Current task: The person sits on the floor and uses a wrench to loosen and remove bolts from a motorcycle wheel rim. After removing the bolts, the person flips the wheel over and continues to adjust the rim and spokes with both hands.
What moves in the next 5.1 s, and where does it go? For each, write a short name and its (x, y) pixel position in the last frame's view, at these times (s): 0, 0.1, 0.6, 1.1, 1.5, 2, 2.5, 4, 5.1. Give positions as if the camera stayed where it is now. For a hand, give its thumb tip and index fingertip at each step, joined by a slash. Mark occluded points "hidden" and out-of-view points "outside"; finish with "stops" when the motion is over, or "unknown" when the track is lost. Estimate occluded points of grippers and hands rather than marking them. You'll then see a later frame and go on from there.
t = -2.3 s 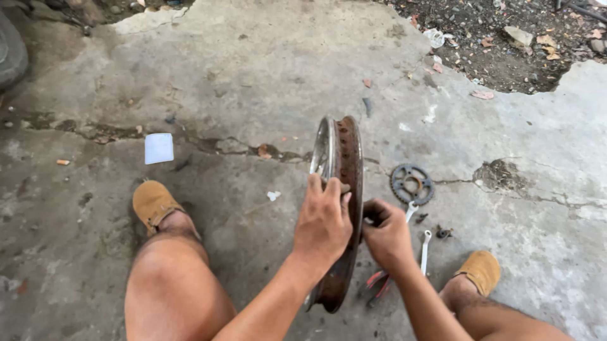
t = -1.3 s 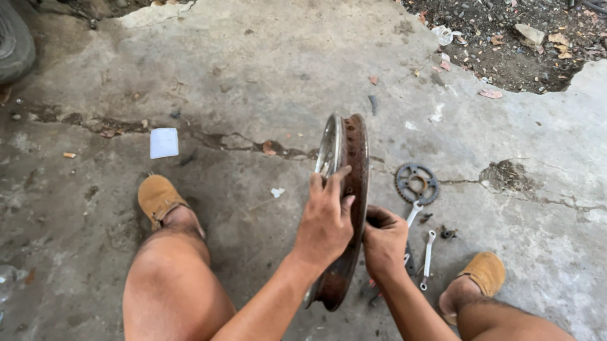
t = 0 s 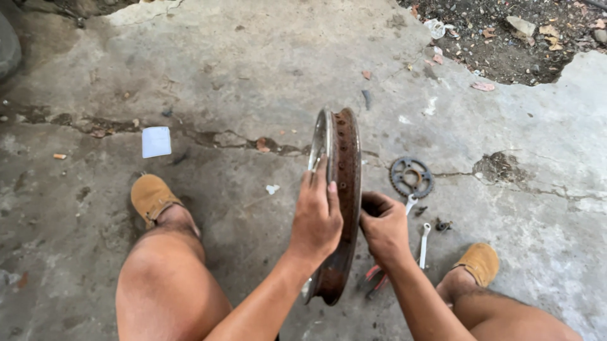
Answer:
left hand: (331, 186)/(329, 156) (332, 186)/(329, 155) (334, 189)/(332, 159) (335, 194)/(331, 163) (328, 188)/(338, 186) (343, 213)/(345, 204) (343, 206)/(338, 195) (350, 201)/(351, 200) (351, 201)/(352, 193)
right hand: (348, 208)/(352, 198) (347, 205)/(352, 200) (357, 204)/(354, 198) (363, 200)/(358, 191) (344, 193)/(347, 181) (346, 201)/(345, 195) stops

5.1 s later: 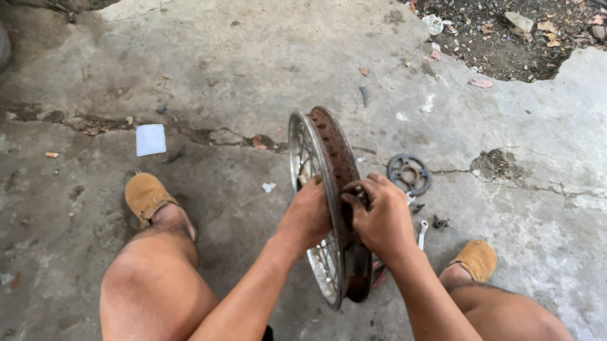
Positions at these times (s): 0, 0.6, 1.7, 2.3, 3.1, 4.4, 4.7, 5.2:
left hand: (348, 199)/(348, 192) (346, 199)/(347, 193) (341, 200)/(346, 201) (347, 202)/(352, 201) (342, 204)/(341, 194) (325, 200)/(329, 196) stops

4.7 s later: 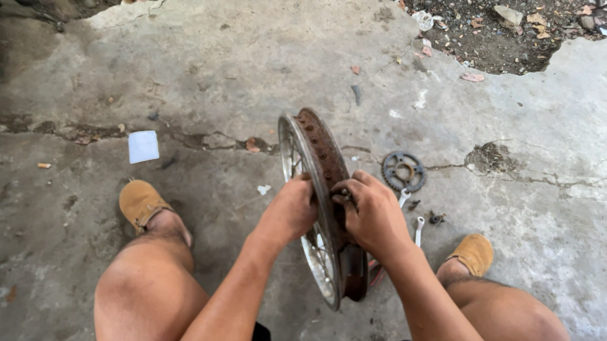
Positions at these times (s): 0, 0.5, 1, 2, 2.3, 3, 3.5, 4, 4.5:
small dark wrench: (350, 198) (353, 197) (358, 193) (345, 199) (344, 198) (374, 180) (369, 191) (343, 204) (338, 199)
left hand: (318, 199)/(323, 195) (319, 199)/(324, 193) (321, 199)/(325, 193) (311, 191)/(318, 196) (309, 171)/(308, 186) (321, 172)/(312, 190) (332, 178)/(314, 193) (325, 178)/(315, 185) (326, 174)/(312, 193)
right hand: (335, 200)/(334, 193) (337, 199)/(338, 193) (334, 198)/(339, 191) (329, 201)/(332, 194) (329, 200)/(332, 192) (361, 190)/(360, 162) (368, 191)/(356, 205) (349, 222)/(354, 204) (340, 215)/(341, 208)

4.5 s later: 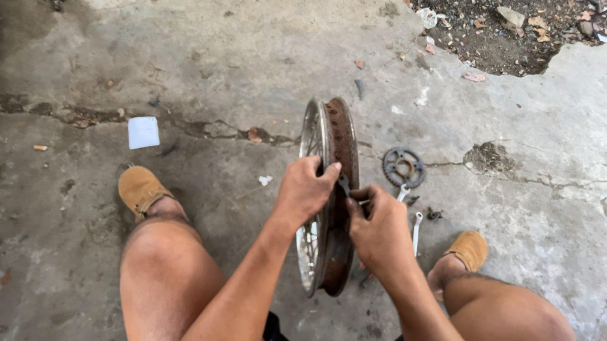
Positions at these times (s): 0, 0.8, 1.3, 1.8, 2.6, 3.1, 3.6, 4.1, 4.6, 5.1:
small dark wrench: (347, 190) (352, 186) (346, 182) (351, 182) (353, 184) (357, 186) (374, 177) (369, 181) stops
left hand: (335, 165)/(321, 184) (335, 161)/(324, 181) (333, 156)/(329, 182) (333, 154)/(330, 176) (336, 163)/(324, 149) (336, 164)/(324, 148) (339, 174)/(339, 169) (344, 179)/(338, 181) (343, 177)/(340, 171) (343, 176)/(336, 177)
right hand: (349, 206)/(350, 200) (355, 201)/(354, 194) (348, 193)/(348, 191) (352, 199)/(353, 193) (358, 194)/(357, 189) (359, 197)/(359, 182) (373, 192)/(375, 178) (357, 192)/(358, 184) (354, 194)/(357, 189) (352, 192)/(356, 190)

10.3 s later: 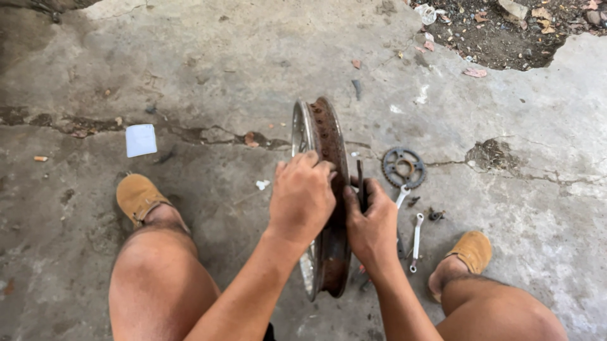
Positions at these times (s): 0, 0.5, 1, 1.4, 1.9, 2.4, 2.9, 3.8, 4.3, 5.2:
left hand: (336, 176)/(331, 173) (338, 173)/(328, 175) (326, 174)/(333, 173) (337, 174)/(324, 175) (329, 177)/(328, 170) (335, 171)/(329, 163) (335, 173)/(326, 171) (336, 171)/(321, 171) (337, 170)/(320, 169) (323, 180)/(324, 149)

